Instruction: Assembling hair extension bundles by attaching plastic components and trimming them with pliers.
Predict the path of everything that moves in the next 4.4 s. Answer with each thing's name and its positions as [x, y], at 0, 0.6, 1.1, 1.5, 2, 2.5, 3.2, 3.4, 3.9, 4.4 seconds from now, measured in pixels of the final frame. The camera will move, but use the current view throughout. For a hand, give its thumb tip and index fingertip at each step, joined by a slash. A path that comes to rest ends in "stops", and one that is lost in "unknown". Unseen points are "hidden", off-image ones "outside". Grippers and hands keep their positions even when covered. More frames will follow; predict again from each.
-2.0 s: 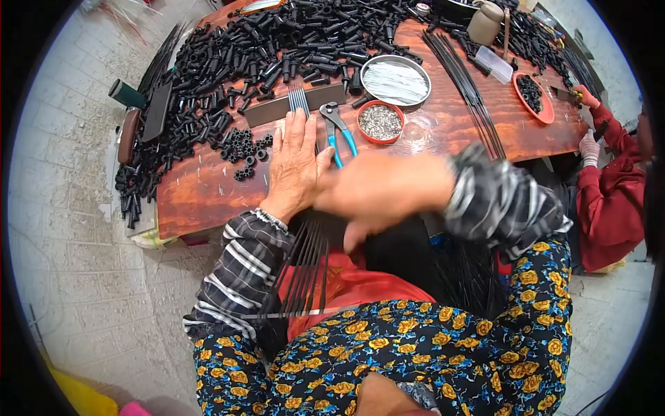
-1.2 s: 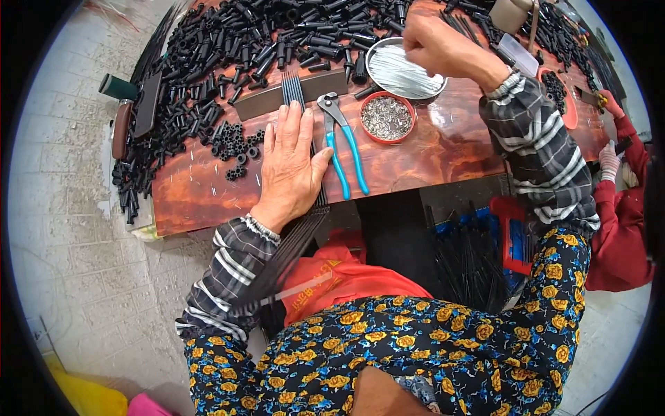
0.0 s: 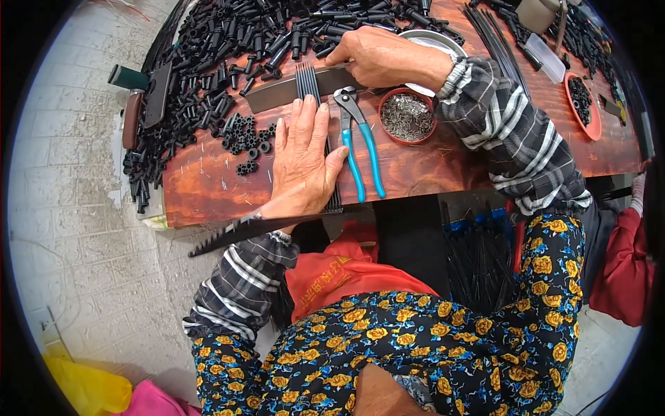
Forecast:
bundle of thin black ribs: [327, 211] [330, 210] [331, 209] [333, 207] [341, 199] [315, 195] [314, 195] [321, 196] [319, 193] [314, 195]
thin silver wire: hidden hidden hidden [258, 210] [288, 233] hidden hidden hidden hidden hidden
right hand: [355, 65]/[325, 64] [359, 53]/[324, 55] [337, 63]/[310, 61] [313, 58]/[310, 50] outside outside outside outside outside [378, 320]/[414, 319]

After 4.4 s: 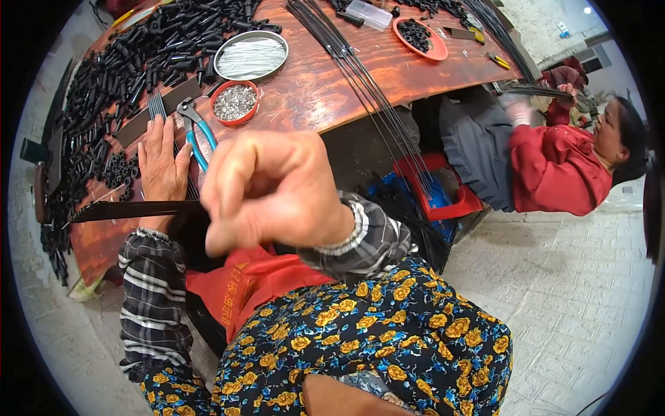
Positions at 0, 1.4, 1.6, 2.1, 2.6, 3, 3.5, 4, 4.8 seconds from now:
bundle of thin black ribs: [189, 206] [203, 202] [203, 201] [201, 207] hidden hidden hidden hidden hidden
thin silver wire: hidden [169, 229] [163, 222] [161, 270] hidden hidden hidden hidden hidden
thin silver wire: hidden hidden hidden [173, 77] [164, 85] [162, 88] [161, 86] [160, 90] [159, 91]
left hand: [183, 147]/[167, 120] [199, 149]/[175, 119] stops
right hand: [210, 233]/[235, 214] [269, 49]/[269, 47] [268, 42]/[270, 41] [198, 68]/[181, 72] [198, 78]/[170, 83] [197, 78]/[171, 88] [194, 73]/[166, 87] [193, 71]/[167, 86] [187, 75]/[164, 87]

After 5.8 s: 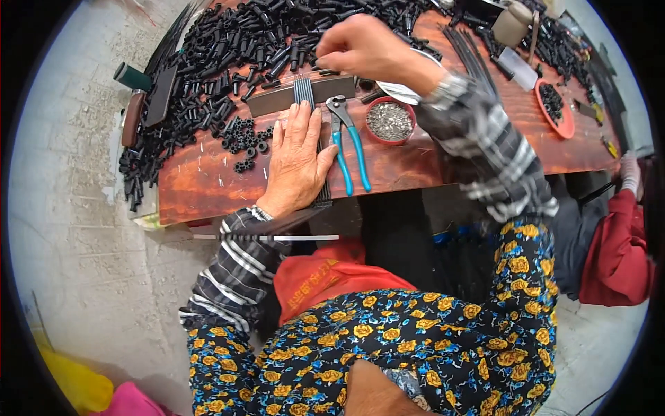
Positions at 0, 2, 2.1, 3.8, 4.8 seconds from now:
bundle of thin black ribs: [320, 204] [319, 181] [317, 195] [301, 196] [289, 153]
thin silver wire: hidden [301, 136] [304, 153] [329, 219] hidden
left hand: [332, 150]/[316, 112] [331, 139]/[317, 106] [333, 142]/[319, 106] [222, 91]/[243, 91] [290, 216]/[306, 205]
right hand: [326, 62]/[318, 50] [351, 223]/[355, 192] [323, 223]/[307, 174] [301, 48]/[326, 80] [439, 19]/[411, 49]

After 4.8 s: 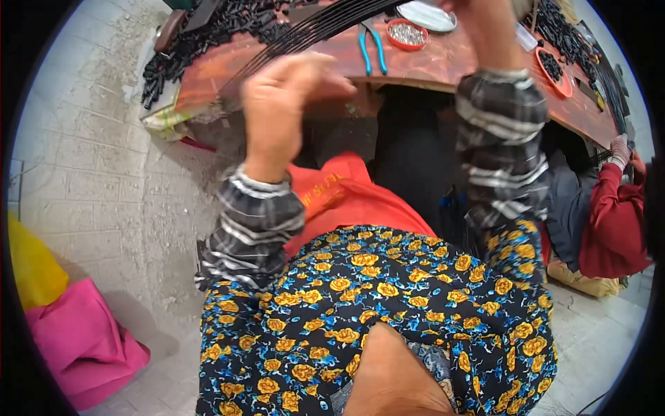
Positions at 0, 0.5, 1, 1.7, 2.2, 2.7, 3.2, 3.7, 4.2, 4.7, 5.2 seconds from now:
bundle of thin black ribs: [327, 23] [349, 105] [355, 94] [345, 108] [337, 101] [348, 189] [346, 200] [349, 199] [346, 189] [345, 189] [344, 177]
thin silver wire: hidden hidden hidden hidden hidden [334, 103] [335, 106] [340, 103] [340, 98] [351, 98] [358, 99]
thin silver wire: hidden hidden hidden hidden hidden [332, 94] [330, 98] [333, 97] [336, 92] [350, 93] [358, 93]
left hand: [317, 61]/[332, 61] [332, 172]/[357, 147] [349, 169]/[356, 166] [354, 217]/[358, 204] [315, 0]/outside [172, 139]/[250, 63] [317, 116]/[320, 111] [322, 112]/[326, 110] [320, 108]/[323, 108] [229, 73]/[230, 65] [226, 18]/[226, 14]

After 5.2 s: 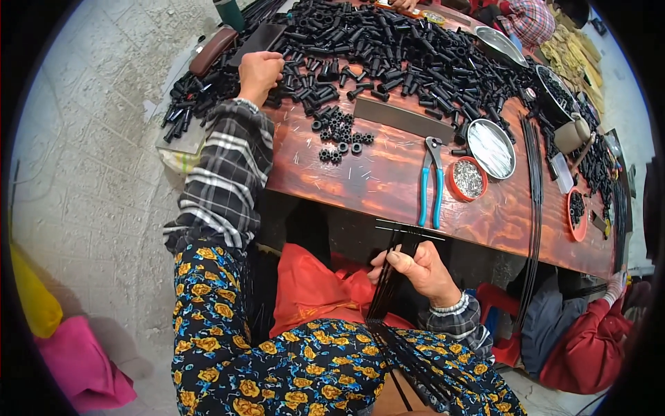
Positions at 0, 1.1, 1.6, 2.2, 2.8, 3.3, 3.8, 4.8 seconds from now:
bundle of thin black ribs: [380, 307] [380, 313] [378, 312] [381, 327] [383, 321] stops
thin silver wire: [409, 233] [416, 242] [414, 248] [402, 254] [401, 234] [396, 235] [398, 234] [402, 233]
thin silver wire: [412, 227] [418, 234] [415, 240] [404, 246] [402, 226] [396, 226] [396, 222] [401, 222]
short black plastic notch piece: hidden hidden hidden [280, 114] [368, 207] [370, 207] [368, 206] [374, 207]
flanged black plastic tube: hidden [249, 63] [265, 92] [262, 116] [340, 215] [339, 213] [339, 214] [342, 218]
left hand: [281, 62]/[281, 57] [250, 66]/[252, 49] [275, 94]/[270, 92] [285, 119]/[284, 110] [360, 206]/[370, 186] [360, 205]/[371, 186] [362, 207]/[372, 184] [364, 214]/[371, 188]
right hand: [390, 255]/[377, 264] [393, 266]/[380, 272] [390, 271]/[381, 274] [382, 280]/[371, 285] [382, 263]/[370, 272] [377, 265]/[366, 274] unknown

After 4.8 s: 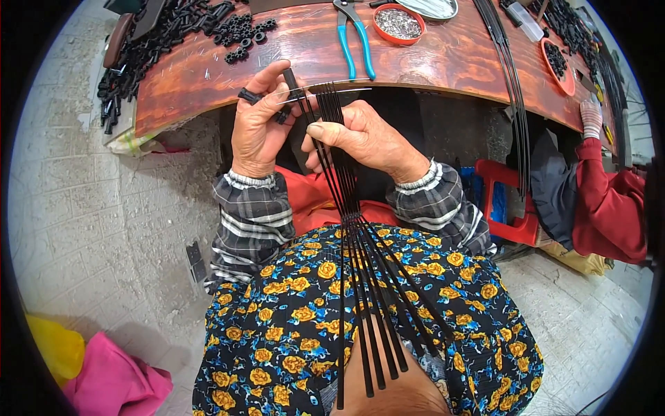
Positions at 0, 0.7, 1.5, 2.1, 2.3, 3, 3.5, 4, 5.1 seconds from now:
flanged black plastic tube: [262, 105] [264, 122] [263, 115] [264, 120] [260, 120] [266, 128] [264, 126] [261, 126] [273, 124]
left hand: [281, 90]/[283, 65] [292, 102]/[288, 71] [287, 88]/[283, 76] [286, 89]/[283, 76] [284, 94]/[283, 80] [280, 99]/[287, 85] [278, 97]/[280, 74] [275, 94]/[272, 70] [286, 97]/[288, 70]
right hand: [311, 128]/[309, 151] [311, 118]/[306, 140] [308, 108]/[321, 126] [309, 112]/[315, 128] [311, 104]/[326, 126] [312, 110]/[328, 134] [310, 110]/[320, 131] [314, 106]/[326, 130] [320, 113]/[329, 134]

